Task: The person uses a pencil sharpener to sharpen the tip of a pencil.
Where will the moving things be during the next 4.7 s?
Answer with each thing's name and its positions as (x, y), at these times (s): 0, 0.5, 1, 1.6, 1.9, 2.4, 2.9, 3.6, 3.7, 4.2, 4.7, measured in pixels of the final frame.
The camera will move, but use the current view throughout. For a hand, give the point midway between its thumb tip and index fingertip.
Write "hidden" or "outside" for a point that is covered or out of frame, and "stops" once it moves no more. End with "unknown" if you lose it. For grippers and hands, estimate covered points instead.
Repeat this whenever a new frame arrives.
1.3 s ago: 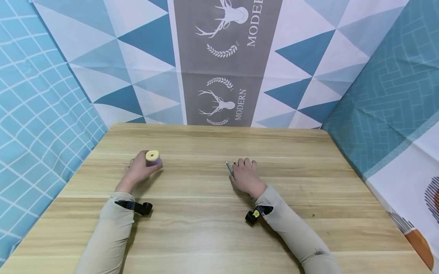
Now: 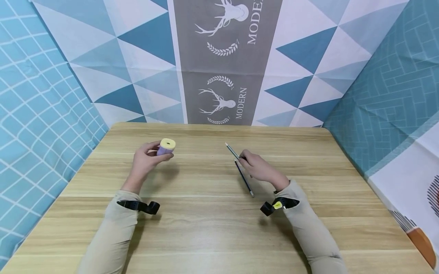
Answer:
purple and yellow pencil sharpener: (166, 148) (197, 161) (210, 175) (211, 176) stops
teal striped pencil: (237, 156) (243, 164) (239, 174) (234, 175) (233, 177) stops
left hand: (162, 149) (191, 163) (207, 176) (210, 175) stops
right hand: (236, 162) (245, 167) (240, 175) (231, 176) (226, 180) (225, 181) (226, 183) (222, 179) (224, 180) stops

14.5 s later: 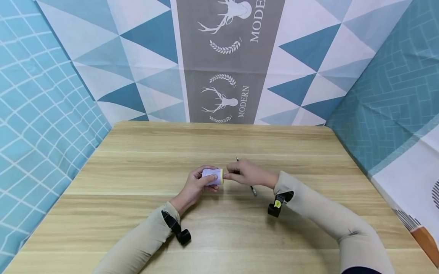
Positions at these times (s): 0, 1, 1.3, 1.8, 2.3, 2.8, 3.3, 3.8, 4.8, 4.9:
right hand: (227, 179) (228, 169) (228, 179) (226, 182) (229, 180) (227, 179) (229, 174) (226, 179) stops

